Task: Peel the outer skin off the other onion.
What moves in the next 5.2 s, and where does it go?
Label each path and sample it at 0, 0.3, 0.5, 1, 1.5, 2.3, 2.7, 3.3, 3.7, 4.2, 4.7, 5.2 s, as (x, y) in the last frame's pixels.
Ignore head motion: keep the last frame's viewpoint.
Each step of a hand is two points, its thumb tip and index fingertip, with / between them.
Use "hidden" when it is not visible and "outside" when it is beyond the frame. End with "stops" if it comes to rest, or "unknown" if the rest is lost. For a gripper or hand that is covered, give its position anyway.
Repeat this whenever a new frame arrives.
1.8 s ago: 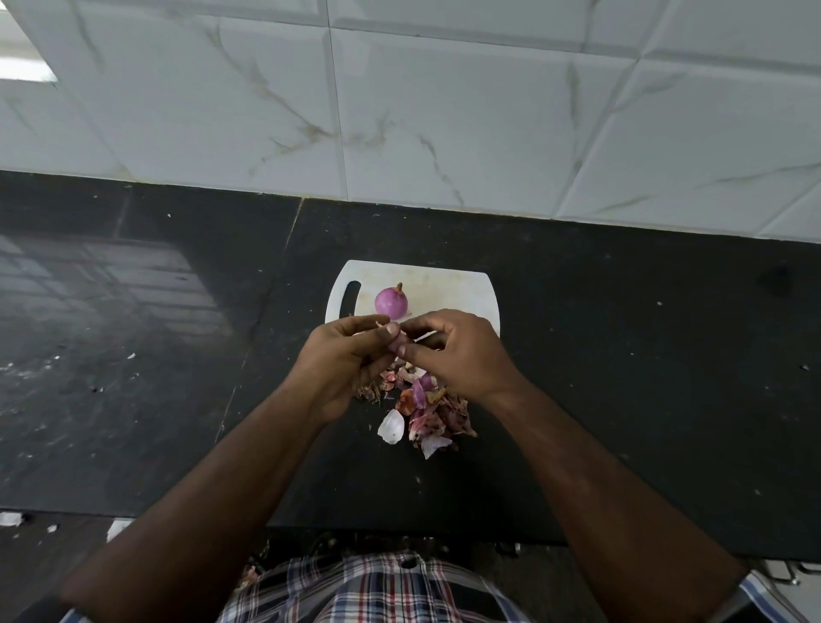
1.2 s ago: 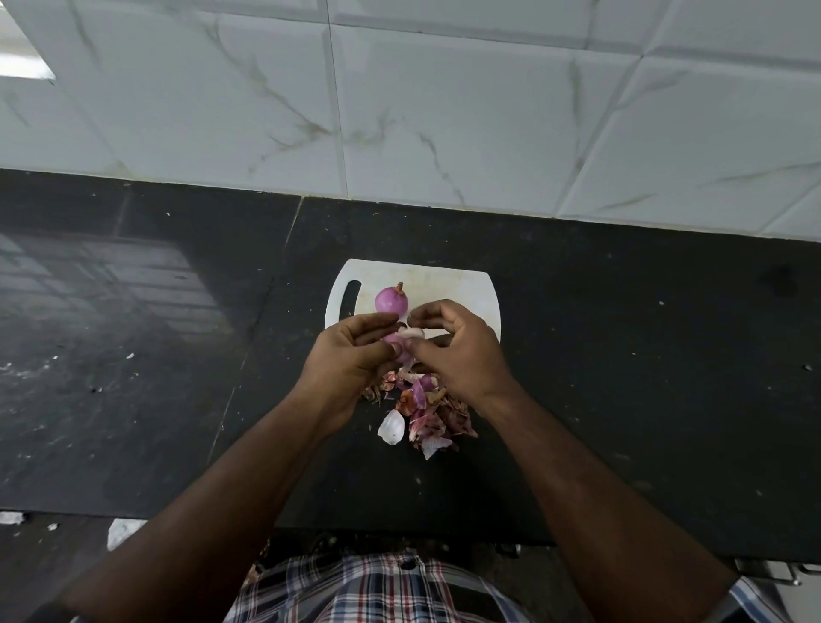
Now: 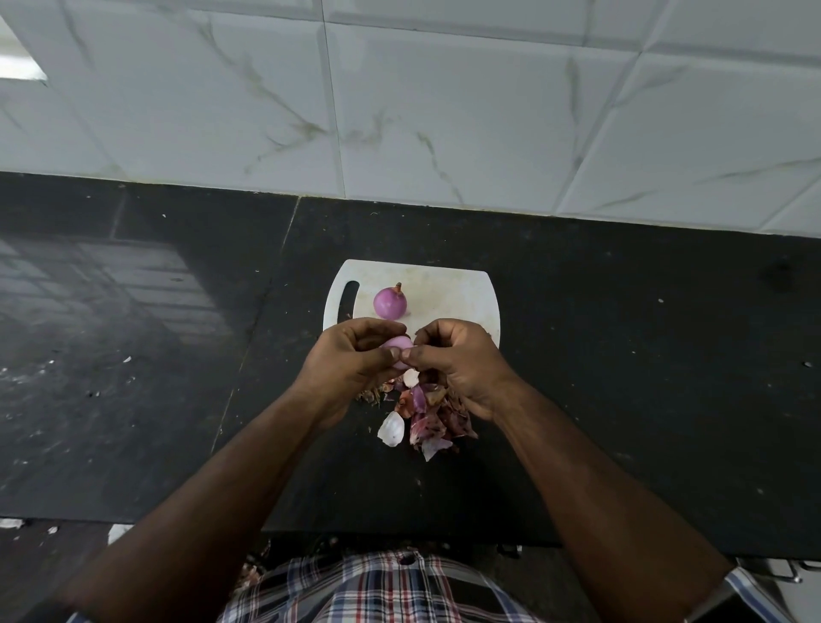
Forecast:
small pink onion: (399, 351) (400, 363) (378, 348) (428, 292) stops
large peeled purple onion: (390, 303) (390, 303) (390, 303) hidden hidden (415, 330) (436, 334) (426, 319) (418, 306) stops
brown-skinned onion: hidden hidden (477, 335) (469, 341) (472, 337) (466, 340) (459, 342) (452, 316) (433, 318) (419, 314) (419, 316) (427, 321)
left hand: (398, 354)/(402, 335) (402, 361)/(406, 347) (377, 345)/(380, 336) (422, 281)/(435, 275) (411, 286)/(424, 271) (401, 349)/(408, 348) (441, 352)/(432, 314) (433, 311)/(422, 304) (431, 330)/(429, 314) (426, 338)/(421, 303) (426, 340)/(418, 302) (433, 345)/(425, 308)
right hand: (400, 354)/(409, 351) (407, 356)/(414, 352) (417, 369)/(412, 358) (485, 344)/(485, 334) (410, 349)/(411, 329) (482, 324)/(480, 327) (476, 338)/(474, 329) (479, 323)/(473, 317) (462, 319)/(460, 308) (437, 319)/(433, 308) (437, 318)/(433, 312) (440, 317)/(442, 318)

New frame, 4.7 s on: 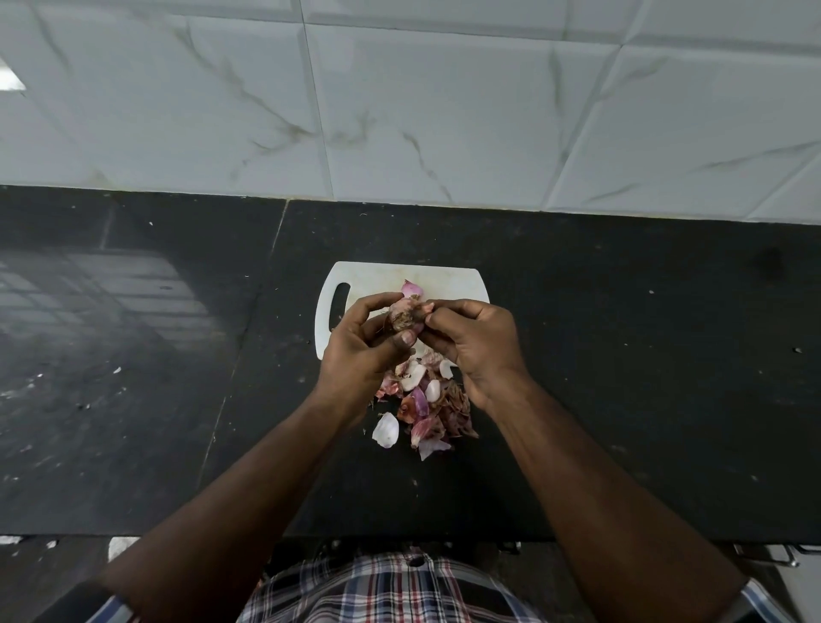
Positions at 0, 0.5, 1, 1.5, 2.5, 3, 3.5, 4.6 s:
brown-skinned onion: (408, 316) (416, 321) (404, 314) (398, 331) (402, 335) (416, 333) (405, 342) (394, 356)
left hand: (416, 340)/(407, 302) (423, 345)/(414, 308) (414, 339)/(409, 312) (398, 336)/(410, 316) (406, 338)/(410, 318) (408, 327)/(417, 313) (402, 323)/(404, 321) (391, 328)/(416, 338)
right hand: (426, 318)/(422, 312) (429, 317)/(431, 318) (430, 303)/(422, 304) (400, 320)/(400, 302) (419, 314)/(427, 327) (434, 308)/(432, 329) (423, 325)/(412, 316) (412, 352)/(404, 336)

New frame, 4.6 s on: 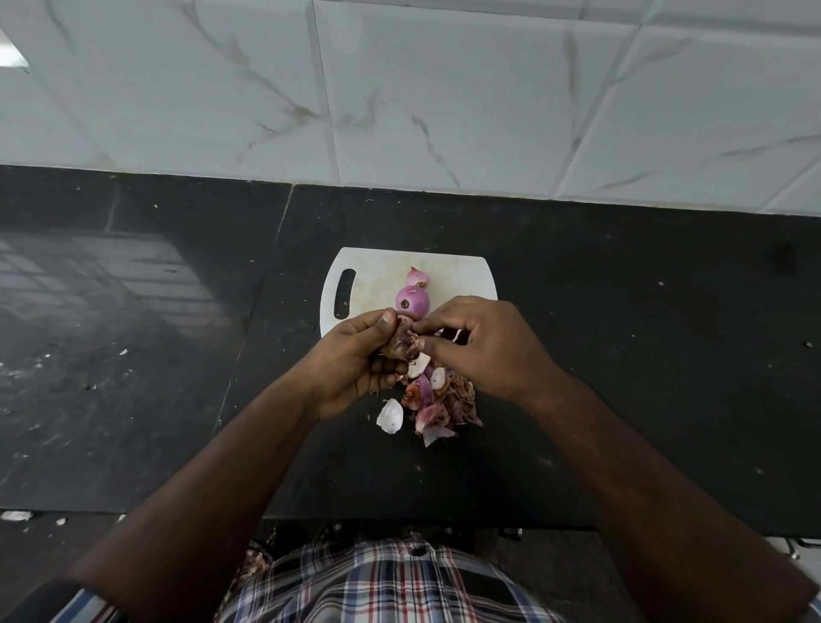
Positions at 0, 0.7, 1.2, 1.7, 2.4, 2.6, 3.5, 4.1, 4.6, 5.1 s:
brown-skinned onion: (400, 342) (405, 342) (402, 344) (404, 338) (409, 329) (410, 324) (410, 333) (406, 342) (405, 339) (405, 327)
left hand: (398, 313)/(423, 325) (404, 317)/(423, 330) (401, 315)/(412, 338) (418, 343)/(425, 340) (421, 352)/(416, 317) (432, 353)/(413, 313) (403, 340)/(392, 305) (416, 356)/(404, 295) (417, 355)/(412, 287) (409, 333)/(387, 293)
right hand: (418, 338)/(410, 322) (428, 322)/(437, 324) (431, 327)/(424, 309) (428, 339)/(417, 332) (429, 323)/(427, 326) (430, 318)/(429, 323) (440, 325)/(434, 336) (412, 343)/(410, 324) (415, 330)/(416, 327) (423, 317)/(422, 304)

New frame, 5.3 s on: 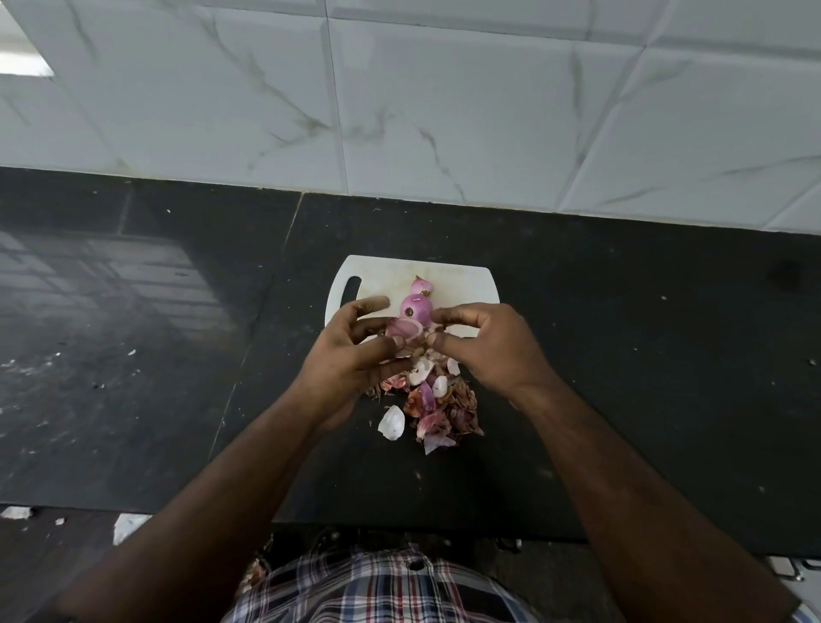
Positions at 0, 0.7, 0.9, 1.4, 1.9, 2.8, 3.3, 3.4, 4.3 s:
brown-skinned onion: (405, 334) (411, 341) (414, 338) (411, 338) (410, 346) (418, 357) (418, 341) (421, 336) (407, 358)
left hand: (400, 341)/(389, 305) (418, 360)/(409, 313) (425, 344)/(409, 308) (416, 346)/(398, 313) (409, 356)/(401, 315) (410, 368)/(420, 297) (412, 348)/(385, 277) (411, 330)/(368, 287) (407, 363)/(396, 315)
right hand: (430, 331)/(432, 311) (411, 330)/(412, 331) (423, 331)/(419, 330) (420, 334)/(422, 311) (418, 338)/(416, 310) (429, 345)/(415, 306) (431, 310)/(435, 283) (433, 305)/(440, 277) (426, 347)/(438, 320)

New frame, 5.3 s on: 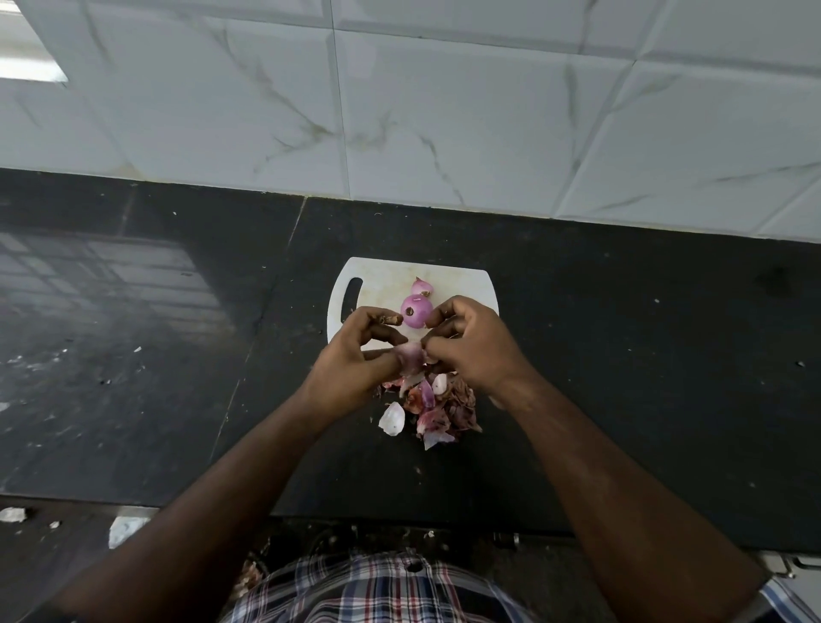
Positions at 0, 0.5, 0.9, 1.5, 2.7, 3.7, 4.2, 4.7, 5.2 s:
brown-skinned onion: (409, 357) (403, 369) (402, 365) (402, 359) (398, 355) (388, 359) (392, 359) (391, 348) (393, 345)
left hand: (408, 354)/(399, 321) (405, 363)/(396, 335) (405, 349)/(394, 333) (408, 352)/(396, 328) (408, 348)/(393, 341) (401, 374)/(387, 332) (396, 380)/(398, 326) (400, 361)/(390, 339) (397, 362)/(386, 331)
right hand: (422, 348)/(427, 327) (426, 351)/(425, 336) (396, 364)/(408, 329) (414, 357)/(420, 325) (425, 362)/(415, 338) (410, 365)/(411, 351) (410, 350)/(412, 343) (413, 348)/(415, 330) (409, 355)/(415, 330)

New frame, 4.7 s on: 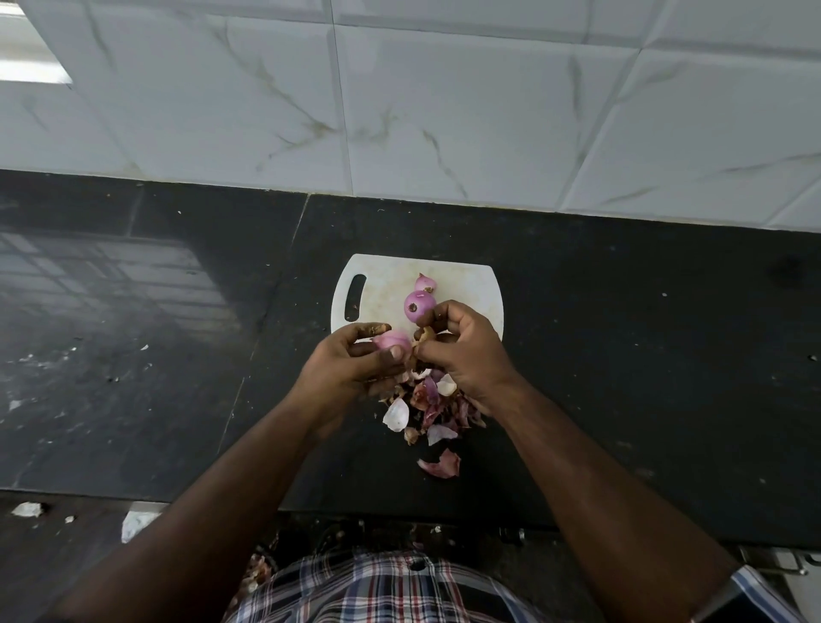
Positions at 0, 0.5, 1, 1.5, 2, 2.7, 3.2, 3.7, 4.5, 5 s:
brown-skinned onion: (394, 344) (396, 341) (392, 351) (389, 347) (392, 345) (403, 357) (409, 351) (411, 359) stops
left hand: (403, 357)/(393, 335) (399, 358)/(389, 327) (388, 339)/(378, 321) (386, 350)/(377, 312) (396, 344)/(378, 302) (401, 347)/(396, 315) (402, 345)/(411, 315) (408, 339)/(407, 318) (417, 331)/(409, 335) (414, 326)/(415, 323)
right hand: (416, 344)/(417, 326) (412, 351)/(418, 326) (394, 347)/(401, 334) (396, 347)/(409, 323) (404, 337)/(404, 333) (402, 354)/(418, 371) (413, 353)/(425, 366) (403, 368)/(413, 377) (411, 366)/(414, 380) (412, 362)/(417, 371)

